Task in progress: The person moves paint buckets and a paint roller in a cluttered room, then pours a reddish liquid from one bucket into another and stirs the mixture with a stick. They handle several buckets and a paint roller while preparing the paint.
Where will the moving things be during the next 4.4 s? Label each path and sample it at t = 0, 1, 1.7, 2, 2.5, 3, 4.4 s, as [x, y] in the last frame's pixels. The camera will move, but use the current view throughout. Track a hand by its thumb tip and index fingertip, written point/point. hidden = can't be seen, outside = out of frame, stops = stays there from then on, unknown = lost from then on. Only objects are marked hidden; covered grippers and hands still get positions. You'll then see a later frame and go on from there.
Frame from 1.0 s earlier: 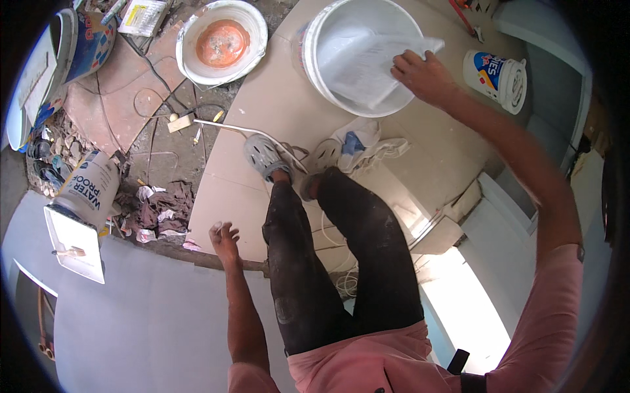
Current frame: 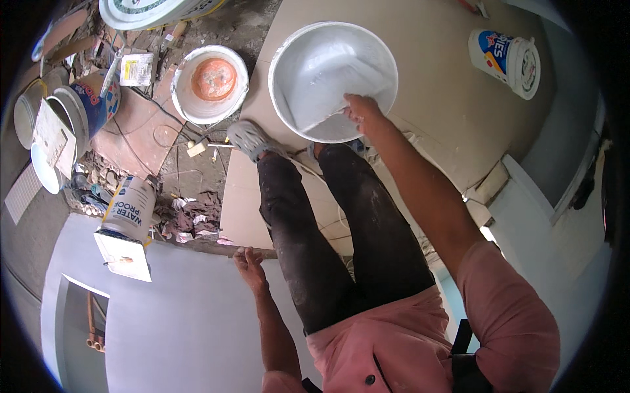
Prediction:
flat white paint-coated stirring board: [330, 100] [327, 84] [341, 88] [323, 85] [328, 100] [311, 91] [322, 74]
left hand: [247, 250]/[246, 251] [221, 236]/[219, 238] [208, 228]/[220, 222] [182, 215]/[212, 191] [191, 214]/[220, 186] [212, 218]/[230, 209] [263, 214]/[241, 212]
right hand: [347, 98]/[345, 106] [332, 85]/[339, 83] [358, 99]/[356, 92] [339, 86]/[345, 81] [352, 95]/[352, 101] [336, 108]/[332, 110] [314, 82]/[317, 79]

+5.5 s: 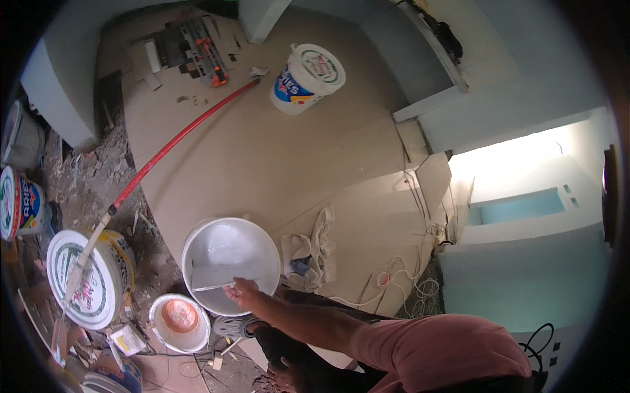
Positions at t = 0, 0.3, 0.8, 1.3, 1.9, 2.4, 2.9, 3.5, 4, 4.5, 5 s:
flat white paint-coated stirring board: [219, 280] [229, 265] [234, 282] [228, 257] [235, 262] [221, 270] [228, 264] [234, 262] [222, 266] [232, 293] [222, 273]
right hand: [232, 278]/[232, 281] [232, 269]/[235, 273] [243, 277]/[242, 271] [232, 274]/[233, 269] [244, 264]/[248, 255] [241, 271]/[238, 274] [232, 269]/[230, 260] [253, 268]/[248, 265] [233, 262]/[229, 255] [252, 283]/[247, 284] [233, 257]/[233, 260]

